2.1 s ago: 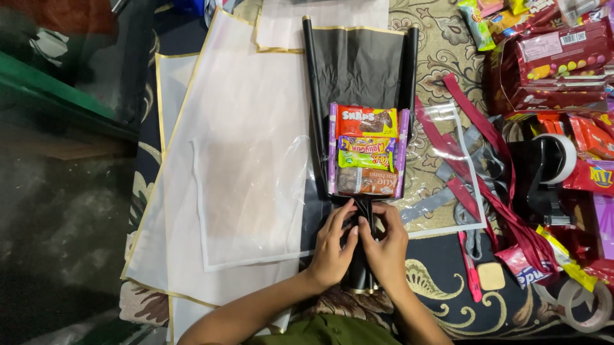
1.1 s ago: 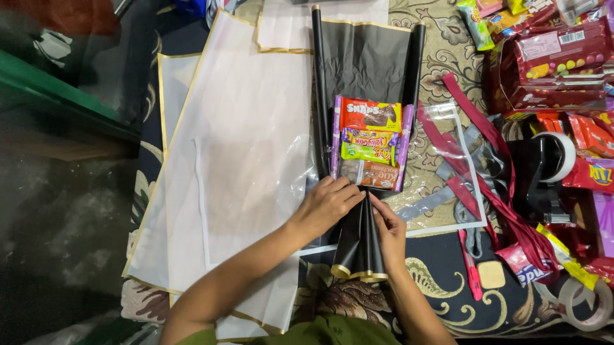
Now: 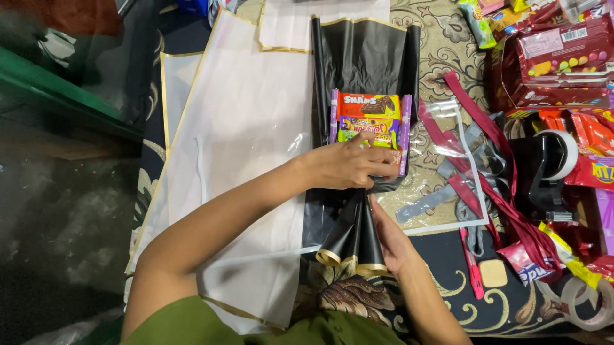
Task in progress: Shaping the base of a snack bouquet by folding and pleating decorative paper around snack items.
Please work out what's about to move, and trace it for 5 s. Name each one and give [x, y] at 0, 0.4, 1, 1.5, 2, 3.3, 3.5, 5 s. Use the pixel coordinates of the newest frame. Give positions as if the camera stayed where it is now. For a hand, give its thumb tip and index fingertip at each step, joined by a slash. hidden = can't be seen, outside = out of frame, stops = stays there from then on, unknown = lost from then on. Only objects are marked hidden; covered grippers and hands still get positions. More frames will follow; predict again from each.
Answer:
strip of clear adhesive tape: hidden hidden hidden hidden hidden [572, 237] [565, 225] [571, 229]
left hand: [376, 174]/[365, 182] [372, 183]/[361, 186] [368, 173]/[362, 183] [355, 177]/[355, 184] [357, 180]/[354, 187] [358, 183]/[356, 194] stops
right hand: [370, 199]/[346, 208] [357, 194]/[341, 202] [353, 199]/[338, 204] [496, 210]/[484, 210] [564, 181]/[558, 192] [581, 246]/[583, 251] [569, 229]/[574, 232] [590, 233]/[582, 259]

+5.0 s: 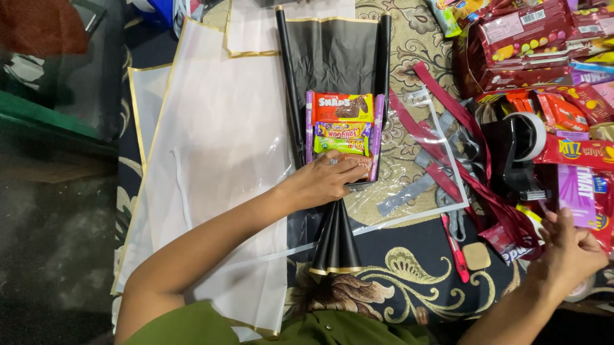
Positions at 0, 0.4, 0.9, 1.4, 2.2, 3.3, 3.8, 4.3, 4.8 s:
strip of clear adhesive tape: [545, 208] [536, 208] [531, 206] [570, 243] [360, 192] [357, 189] [322, 181] [322, 179] [337, 178]
left hand: [339, 182]/[336, 192] [339, 181]/[337, 191] [340, 180]/[335, 192] [331, 187]/[339, 195] [332, 193]/[329, 195] [342, 182]/[352, 192] [341, 179]/[352, 185] [340, 179]/[351, 183] [341, 187]/[350, 191]
right hand: [563, 210]/[557, 236] [546, 211]/[552, 248] [533, 211]/[538, 242] [571, 228]/[557, 254] [368, 196]/[374, 206] [373, 195]/[382, 205] [343, 183]/[329, 182] [353, 179]/[322, 175] [333, 189]/[335, 178]

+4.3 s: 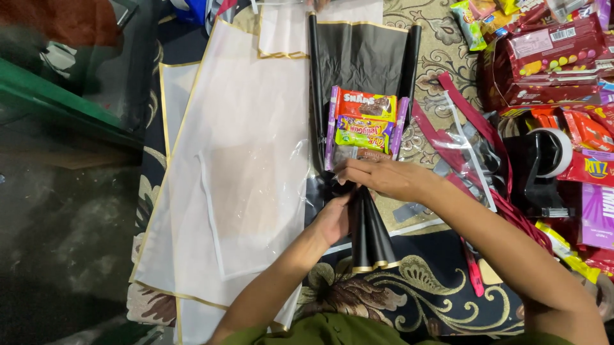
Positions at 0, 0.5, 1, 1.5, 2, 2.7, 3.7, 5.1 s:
strip of clear adhesive tape: [343, 182] [361, 182] hidden hidden hidden [382, 190] [375, 192] [374, 192]
left hand: [358, 184]/[369, 189] [357, 192]/[366, 196] [359, 189]/[369, 192] [357, 185]/[368, 188] [358, 191]/[365, 194] [360, 191]/[368, 195] [367, 187]/[374, 193] [370, 195]/[365, 203]
right hand: [374, 184]/[344, 178] [355, 193]/[358, 182] [362, 187]/[365, 184] [363, 187]/[359, 185] [355, 189]/[359, 187] [393, 185]/[393, 203] [381, 196]/[379, 205] [377, 194]/[377, 202]

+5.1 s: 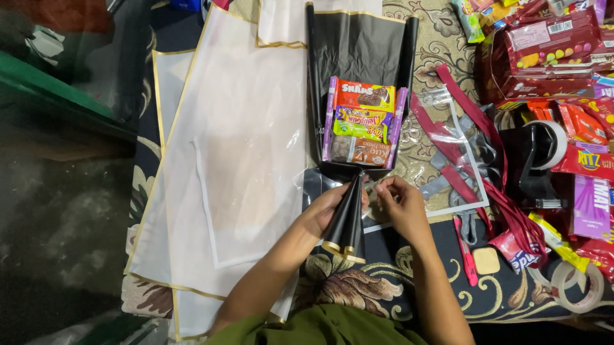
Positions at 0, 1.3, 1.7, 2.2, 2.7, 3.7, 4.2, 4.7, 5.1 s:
left hand: [367, 187]/[362, 194] [365, 180]/[369, 193] [365, 184]/[364, 193] [350, 195]/[350, 193] [343, 190]/[336, 192] [346, 183]/[349, 185] [352, 188]/[348, 182] [354, 183]/[354, 183] [353, 192]/[365, 183]
right hand: [374, 186]/[374, 193] [367, 184]/[380, 188] [375, 172]/[367, 174] [360, 176]/[366, 175] [359, 179]/[362, 179] [355, 186]/[356, 187] [355, 199]/[368, 184] [356, 200]/[365, 183] [358, 203]/[366, 180]

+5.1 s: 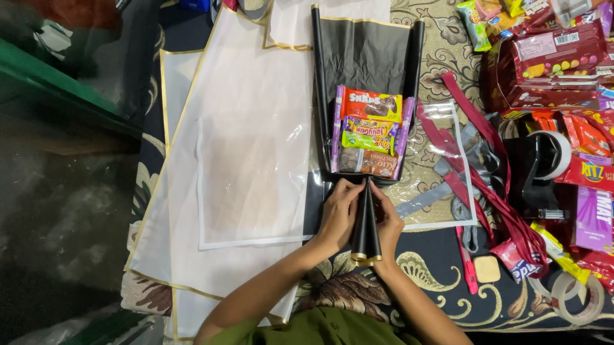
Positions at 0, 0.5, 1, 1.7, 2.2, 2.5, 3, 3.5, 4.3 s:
snack bouquet in black gold-edged paper: [369, 137] [368, 136] [368, 137] [368, 135] [370, 145] [370, 149] [367, 165] [369, 160] [376, 159]
left hand: [356, 196]/[368, 188] [352, 199]/[364, 185] [312, 131]/[303, 115] [333, 140]/[325, 115] [332, 140]/[332, 113] [327, 136]/[328, 109] [333, 131]/[337, 125] [343, 118]/[342, 102] [347, 109]/[356, 93]
right hand: [361, 207]/[369, 184] [374, 205]/[365, 193] [417, 151]/[422, 135] [393, 152]/[406, 129] [424, 151]/[418, 140] [412, 148]/[419, 135] [414, 153]/[403, 148] [427, 126]/[414, 115] [435, 125]/[426, 108]

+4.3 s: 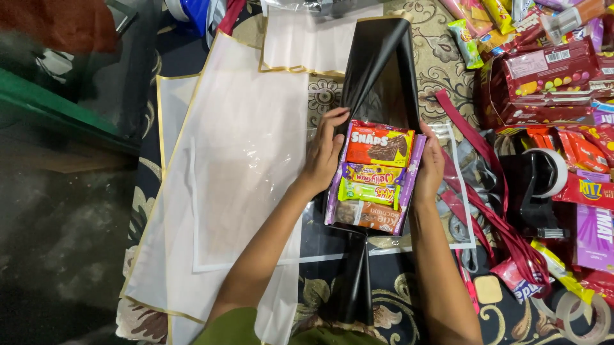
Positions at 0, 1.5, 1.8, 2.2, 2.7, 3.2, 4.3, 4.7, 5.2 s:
snack bouquet in black gold-edged paper: [372, 180] [360, 199] [354, 200] [358, 192] [366, 131] [376, 145] [361, 163] stops
left hand: [340, 134]/[349, 117] [359, 139]/[337, 95] [359, 141]/[358, 129] [337, 126]/[338, 129] [288, 129]/[295, 128] [317, 204]/[316, 197] [330, 201]/[296, 189] [326, 221]/[309, 185] [332, 236]/[323, 194]
right hand: [429, 145]/[420, 129] [408, 146]/[388, 142] [393, 141]/[372, 137] [413, 181]/[389, 181] [423, 175]/[412, 163] [424, 119]/[391, 117] [381, 231]/[411, 188] [385, 235]/[401, 196] [375, 239]/[399, 192]

